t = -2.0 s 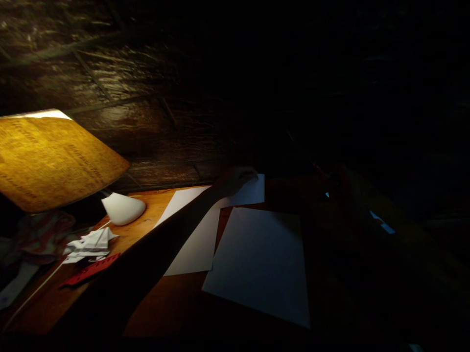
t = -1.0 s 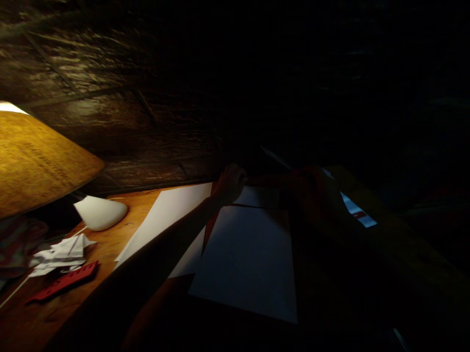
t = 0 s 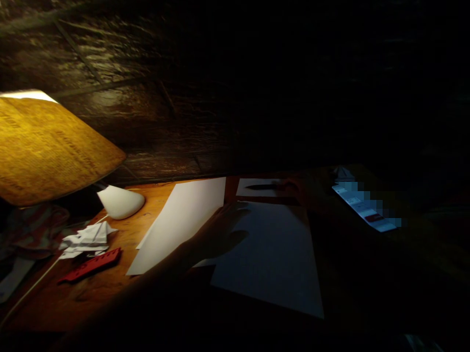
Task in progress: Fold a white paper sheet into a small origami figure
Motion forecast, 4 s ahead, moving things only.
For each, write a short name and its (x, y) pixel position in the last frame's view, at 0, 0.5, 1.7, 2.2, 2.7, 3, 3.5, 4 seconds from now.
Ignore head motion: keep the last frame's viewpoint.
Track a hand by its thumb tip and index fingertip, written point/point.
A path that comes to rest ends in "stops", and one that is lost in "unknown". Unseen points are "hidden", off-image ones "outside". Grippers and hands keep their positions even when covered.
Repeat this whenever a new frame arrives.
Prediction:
white square paper sheet: (270, 254) (284, 251) (298, 211) (282, 209) (271, 208) (271, 213) (269, 221) (266, 208)
left hand: (246, 232)/(253, 213) (246, 218)/(241, 208) (216, 185)/(208, 204) (237, 207)/(244, 193) (240, 204)/(241, 206) (238, 202)/(238, 201) (229, 198)/(234, 205) (241, 210)/(225, 186)
right hand: (287, 186)/(283, 187) (295, 192)/(309, 200) (318, 171)/(331, 181) unknown

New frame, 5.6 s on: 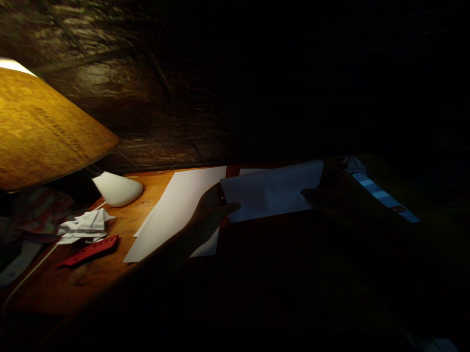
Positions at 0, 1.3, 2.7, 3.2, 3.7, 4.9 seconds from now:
white square paper sheet: (272, 194) (271, 219) (280, 214) (279, 214) (279, 215) (274, 218)
left hand: (243, 205)/(237, 185) (257, 240)/(277, 216) (245, 235)/(271, 209) (245, 234)/(269, 208) (245, 234)/(266, 201) (248, 233)/(266, 207)
right hand: (304, 183)/(302, 175) (294, 221)/(278, 197) unknown

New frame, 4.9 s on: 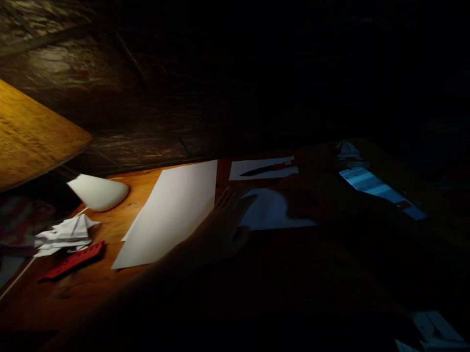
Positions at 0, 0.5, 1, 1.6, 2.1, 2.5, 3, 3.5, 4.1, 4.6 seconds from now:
left hand: (243, 226)/(259, 198) (242, 227)/(262, 199) (241, 228)/(262, 200) (241, 227)/(263, 201) (241, 227)/(263, 201) (241, 222)/(259, 196) (233, 215)/(250, 196) (240, 225)/(252, 198) (259, 226)/(259, 226) (259, 226)/(259, 228)

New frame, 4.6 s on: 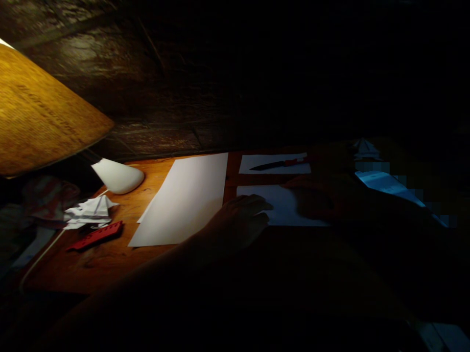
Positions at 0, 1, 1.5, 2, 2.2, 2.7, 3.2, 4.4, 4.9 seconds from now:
white square paper sheet: (280, 205) (282, 205) (282, 206) (282, 205) (281, 206) (273, 195) (279, 200) (277, 203) (277, 204)
left hand: (267, 221)/(267, 223) (262, 221)/(264, 223) (262, 221)/(265, 223) (262, 221)/(263, 222) (261, 221)/(263, 222) (258, 224)/(265, 218) (262, 223)/(269, 217) (271, 230)/(282, 198) (274, 236)/(282, 196)
right hand: (304, 216)/(285, 187) (307, 216)/(285, 185) (308, 216)/(285, 186) (308, 217)/(286, 186) (308, 217)/(286, 187) (274, 235)/(276, 191) (263, 253)/(269, 195) (265, 241)/(280, 190) (267, 240)/(286, 190)

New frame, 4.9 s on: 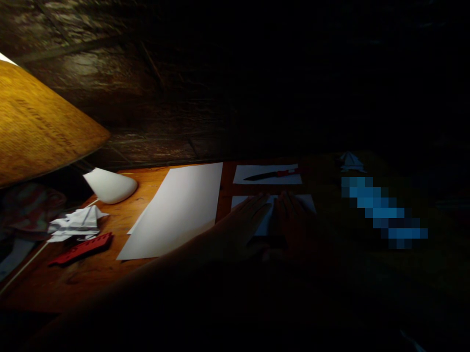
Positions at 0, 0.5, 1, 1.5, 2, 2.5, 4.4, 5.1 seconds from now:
left hand: (267, 246)/(274, 206) (267, 247)/(274, 207) (263, 245)/(269, 207) (261, 247)/(253, 205) (260, 235)/(245, 200) (272, 247)/(269, 206) (243, 202)/(236, 211) (244, 208)/(242, 189)
right hand: (260, 251)/(279, 200) (269, 243)/(287, 196) (277, 229)/(283, 200) (285, 224)/(284, 206) (280, 221)/(283, 203) unknown

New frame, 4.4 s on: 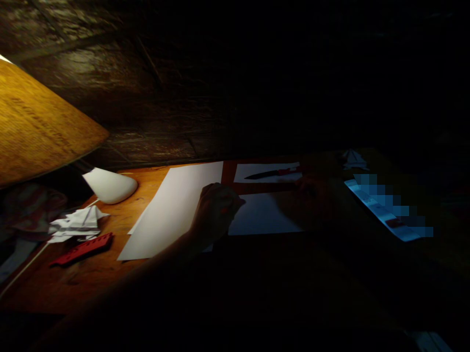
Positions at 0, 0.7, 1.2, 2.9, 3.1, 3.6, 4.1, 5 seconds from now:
white square paper sheet: (267, 212) (266, 209) (272, 197) (252, 194) (254, 204) (254, 219) (264, 216) (265, 210)
left hand: (244, 201)/(237, 210) (245, 207)/(243, 188) (229, 188)/(229, 183) (240, 192)/(241, 196) (244, 198)/(245, 199) (241, 206)/(247, 205) (249, 206)/(252, 202) (252, 206)/(252, 206)

